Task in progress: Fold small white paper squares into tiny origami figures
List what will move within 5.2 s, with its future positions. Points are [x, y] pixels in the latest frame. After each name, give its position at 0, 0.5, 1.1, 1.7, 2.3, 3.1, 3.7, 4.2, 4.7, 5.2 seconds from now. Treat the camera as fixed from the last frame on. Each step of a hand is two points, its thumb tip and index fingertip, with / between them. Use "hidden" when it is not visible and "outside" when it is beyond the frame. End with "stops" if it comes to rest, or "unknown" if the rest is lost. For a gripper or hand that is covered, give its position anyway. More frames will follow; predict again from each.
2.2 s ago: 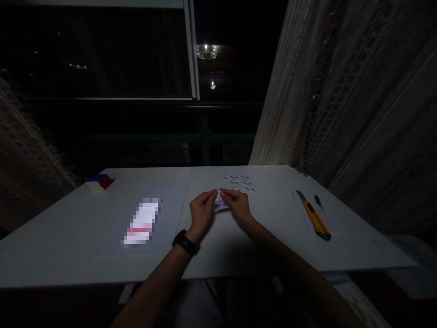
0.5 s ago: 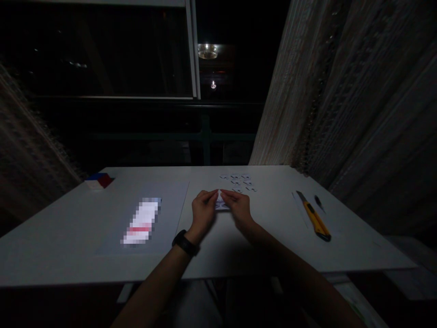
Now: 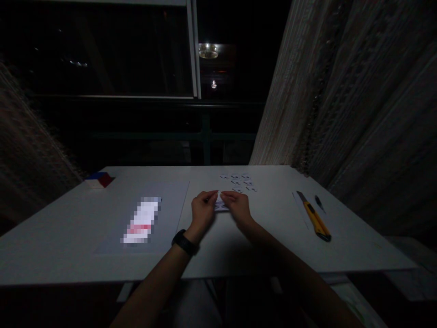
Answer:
white folded origami paper: [221, 202] [221, 204] [220, 205] [222, 209] [220, 215] [221, 212] [224, 215] [225, 216] [228, 217] [225, 212]
left hand: [217, 196]/[219, 192] [218, 197]/[219, 193] [222, 199]/[222, 196] [225, 198]/[222, 201] [221, 202]/[219, 207] [223, 200]/[222, 204] [225, 202]/[225, 204] [226, 204]/[227, 207] [230, 203]/[226, 210] [225, 202]/[220, 211]
right hand: [221, 196]/[220, 194] [221, 196]/[221, 197] [220, 204]/[224, 199] [221, 207]/[225, 195] [220, 214]/[221, 197] [217, 211]/[218, 194] [221, 212]/[219, 198] [224, 210]/[218, 196] [223, 217]/[216, 193] [226, 210]/[220, 191]

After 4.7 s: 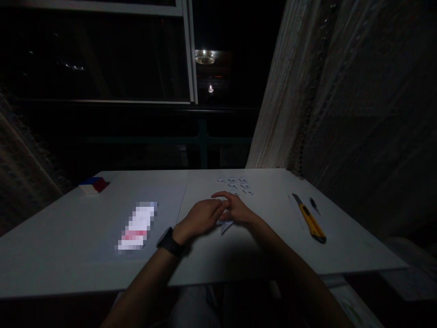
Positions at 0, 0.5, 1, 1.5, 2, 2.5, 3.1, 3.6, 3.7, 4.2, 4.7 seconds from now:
white folded origami paper: [225, 222] [222, 217] [218, 221] [217, 203] [219, 200] [218, 204] [212, 204] [211, 203] [212, 203] [213, 207] [214, 210]
left hand: [226, 208]/[223, 215] [221, 207]/[216, 216] [220, 209]/[213, 218] [213, 193]/[209, 205] [216, 196]/[215, 199] [224, 212]/[223, 210] [219, 208]/[218, 208] [217, 201]/[215, 202] [217, 201]/[213, 197] [212, 200]/[210, 196] [214, 202]/[213, 199]
right hand: [219, 222]/[213, 198] [222, 215]/[216, 196] [224, 216]/[215, 200] [225, 198]/[220, 191] [220, 201]/[223, 191] [221, 198]/[225, 191] [217, 204]/[217, 198] [217, 207]/[216, 200] [216, 208]/[217, 200] [217, 210]/[215, 200] [222, 211]/[216, 203]

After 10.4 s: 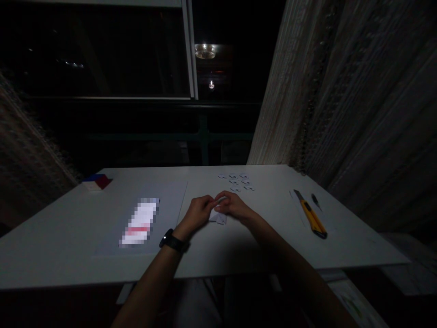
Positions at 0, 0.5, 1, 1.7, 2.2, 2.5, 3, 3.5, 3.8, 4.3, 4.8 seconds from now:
white folded origami paper: [218, 215] [218, 216] [219, 216] [219, 212] [220, 213] [220, 213] [220, 213] [220, 213] [221, 213] [219, 212] [212, 198]
left hand: [217, 203]/[216, 208] [218, 202]/[217, 207] [219, 203]/[219, 208] [217, 200]/[217, 207] [219, 201]/[217, 208] [218, 203]/[218, 209] [217, 203]/[217, 209] [218, 203]/[217, 209] [218, 204]/[217, 209] [219, 206]/[219, 211] [209, 191]/[209, 200]
right hand: [216, 211]/[217, 202] [217, 212]/[217, 201] [217, 211]/[217, 202] [217, 210]/[218, 199] [217, 211]/[217, 200] [218, 211]/[218, 200] [218, 211]/[219, 200] [217, 211]/[218, 201] [217, 211]/[219, 200] [216, 213]/[216, 201] [215, 202]/[216, 187]

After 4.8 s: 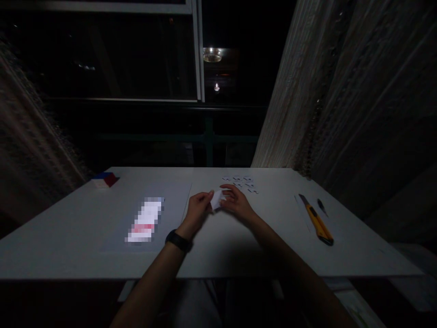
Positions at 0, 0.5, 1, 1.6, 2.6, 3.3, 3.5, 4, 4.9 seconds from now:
white folded origami paper: [217, 200] [221, 201] [223, 204] [222, 204] [222, 203] [224, 203] stops
left hand: [214, 192]/[214, 202] [218, 197]/[219, 202] [219, 199]/[220, 199] [222, 199]/[220, 198] [222, 199]/[221, 197] [222, 201]/[222, 201] [224, 200]/[224, 202] [222, 199]/[222, 199] [222, 203]/[223, 202]
right hand: [220, 203]/[221, 189] [224, 199]/[221, 197] [221, 208]/[218, 201] [220, 213]/[218, 208] [220, 212]/[221, 209] [220, 208]/[221, 207] [220, 208]/[221, 206] [219, 207]/[222, 203] [221, 207]/[225, 203]

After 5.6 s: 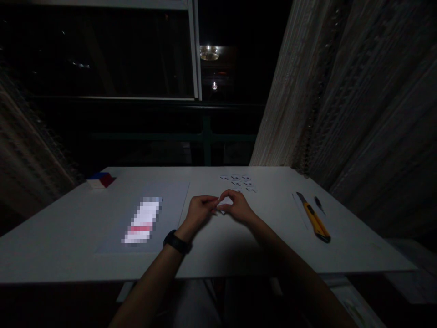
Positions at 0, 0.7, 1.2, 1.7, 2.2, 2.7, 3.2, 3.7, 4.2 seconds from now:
right hand: [220, 207]/[221, 201] [219, 205]/[223, 200] [219, 204]/[219, 200] [219, 208]/[222, 195] [217, 215]/[216, 198] [219, 217]/[217, 200] [219, 217]/[217, 200] [220, 200]/[219, 197] [219, 198]/[218, 193]

